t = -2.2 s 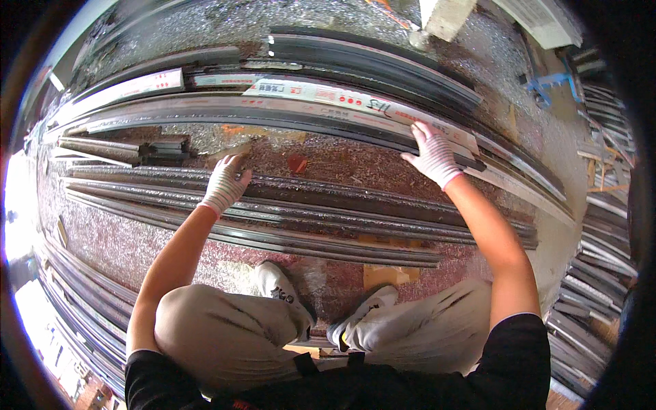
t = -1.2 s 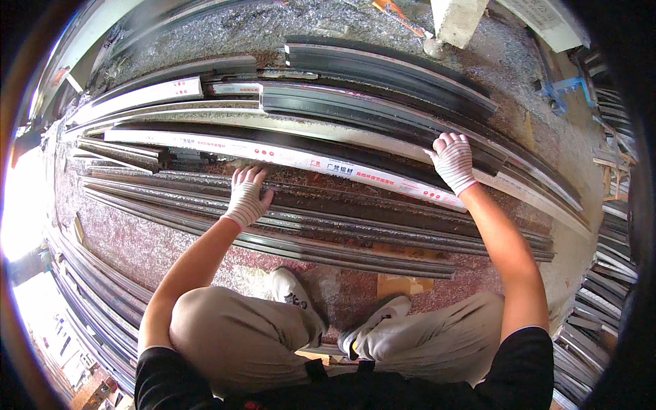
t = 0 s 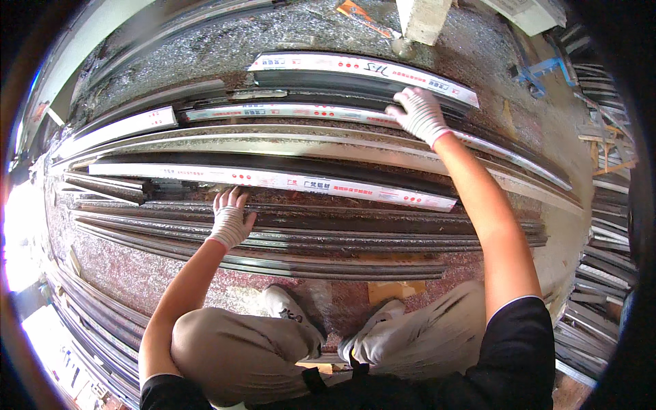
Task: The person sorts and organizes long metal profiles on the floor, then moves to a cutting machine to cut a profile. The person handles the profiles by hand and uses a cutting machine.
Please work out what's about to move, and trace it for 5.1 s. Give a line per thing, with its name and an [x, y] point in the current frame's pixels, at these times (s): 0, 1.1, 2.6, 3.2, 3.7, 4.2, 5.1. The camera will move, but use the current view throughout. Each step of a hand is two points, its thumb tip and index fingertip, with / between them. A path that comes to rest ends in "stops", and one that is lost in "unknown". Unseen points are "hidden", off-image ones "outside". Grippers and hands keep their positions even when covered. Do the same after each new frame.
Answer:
long metal profile with printed white film: [343, 114] [295, 109] [254, 71] [296, 109] [298, 98] [284, 76] [291, 134]
left hand: [252, 216]/[244, 194] [259, 214]/[251, 192] [254, 190]/[253, 182] [194, 106]/[228, 78] [204, 84]/[237, 72] [255, 64]/[274, 65] [231, 121]/[260, 132]
right hand: [395, 107]/[401, 97] [419, 127]/[415, 109] [450, 76]/[469, 74] [452, 131]/[473, 134] [483, 152]/[496, 105] [525, 145]/[528, 102] [458, 179]/[459, 159]

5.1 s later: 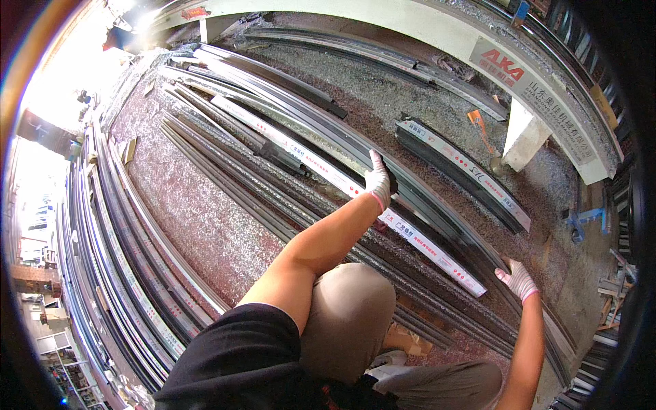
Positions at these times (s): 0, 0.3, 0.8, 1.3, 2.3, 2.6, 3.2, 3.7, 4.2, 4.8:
long metal profile with printed white film: [405, 184] [399, 161] [395, 177] [398, 156] [385, 147] [387, 139] [414, 164] stops
left hand: [372, 149]/[378, 170] [363, 142]/[392, 146] [397, 167]/[412, 175] [422, 160]/[434, 172] [372, 122]/[361, 132] [392, 169]/[391, 165] [318, 270]/[325, 256] [279, 254]/[290, 240] [355, 232]/[352, 213] [366, 249]/[354, 238]
right hand: [496, 272]/[501, 260] [501, 266]/[514, 245] [517, 294]/[533, 270] [527, 291]/[539, 271] [516, 258]/[524, 248] [506, 225]/[513, 218] [467, 264]/[470, 251] [424, 281]/[439, 271] [426, 274]/[431, 274] [432, 291]/[439, 285]

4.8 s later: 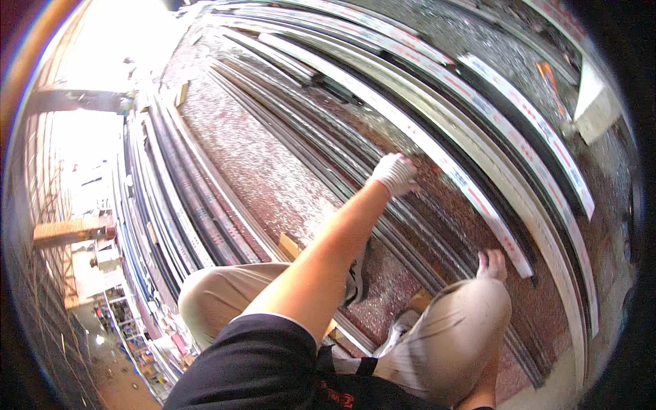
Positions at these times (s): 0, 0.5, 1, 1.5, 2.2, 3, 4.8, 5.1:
bunch of long dark metal profiles: [395, 210] [395, 210] [395, 210] [395, 210] [377, 183] [392, 187] [394, 199] [384, 196]
left hand: [418, 192]/[406, 178] [386, 200]/[386, 182] [190, 281]/[197, 261] [186, 348]/[189, 328] [206, 345]/[201, 328] [212, 353]/[206, 338] [200, 360]/[202, 345] [196, 354]/[200, 338]
right hand: [481, 256]/[489, 251] [478, 251]/[485, 248] [474, 249]/[483, 251] [472, 248]/[480, 252] [467, 305]/[473, 306] [469, 280]/[483, 253] [438, 205]/[442, 202] [414, 207]/[422, 188]

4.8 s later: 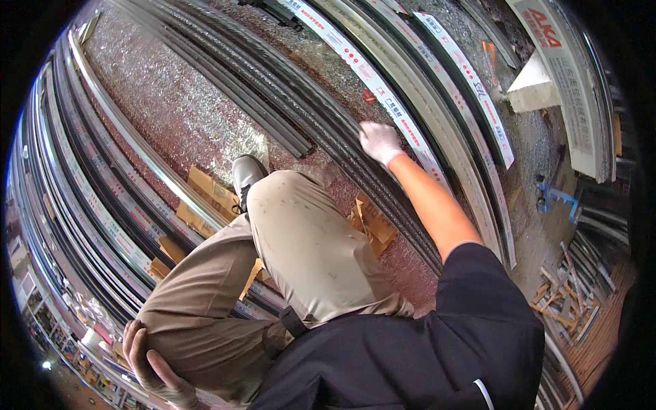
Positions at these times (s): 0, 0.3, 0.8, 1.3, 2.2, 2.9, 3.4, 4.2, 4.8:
left hand: [147, 354]/[140, 331] [140, 347]/[135, 323] [117, 312]/[118, 291] [105, 273]/[118, 262] [157, 288]/[156, 285] [185, 394]/[186, 380] [76, 308]/[89, 298] unknown
right hand: [362, 133]/[366, 132] [341, 133]/[351, 115] [347, 158]/[360, 138] [347, 163]/[359, 142] [477, 351]/[464, 319] [489, 316]/[478, 294] [550, 84]/[485, 52] unknown

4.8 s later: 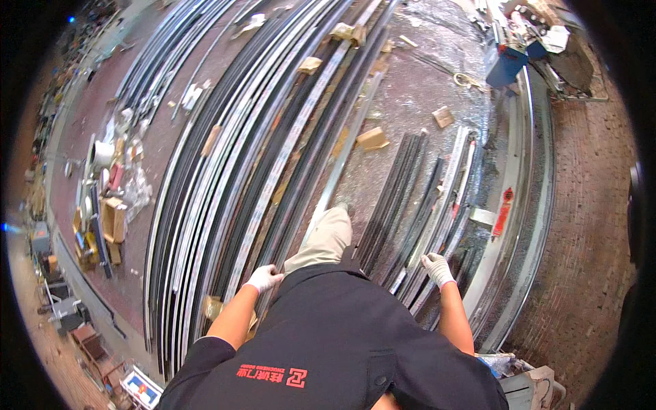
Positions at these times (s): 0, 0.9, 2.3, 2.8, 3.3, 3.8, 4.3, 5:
left hand: [282, 277]/[276, 276] [328, 75]/[323, 76] outside outside outside [477, 24]/[476, 24] [465, 23]/[465, 23] [502, 110]/[501, 116]
right hand: [421, 257]/[421, 263] [440, 164]/[439, 170] [469, 38]/[468, 42] [487, 35]/[487, 41] [481, 23]/[477, 25] [410, 9]/[409, 13] [421, 27]/[417, 29] [397, 24]/[395, 24]

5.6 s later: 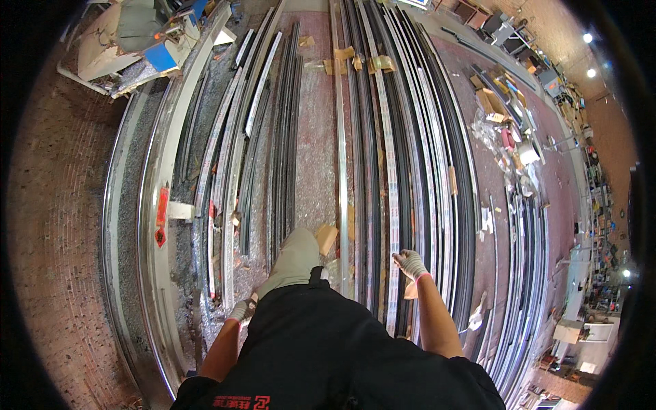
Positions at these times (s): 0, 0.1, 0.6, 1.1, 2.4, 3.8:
left hand: [253, 302]/[253, 305] [257, 294]/[254, 298] [248, 140]/[244, 149] [239, 120]/[236, 127] [154, 73]/[155, 72] [174, 54]/[167, 57]
right hand: [392, 256]/[397, 262] [395, 244]/[401, 249] [400, 207]/[402, 210] [395, 107]/[398, 113] [309, 14]/[311, 15] [217, 35]/[213, 35]

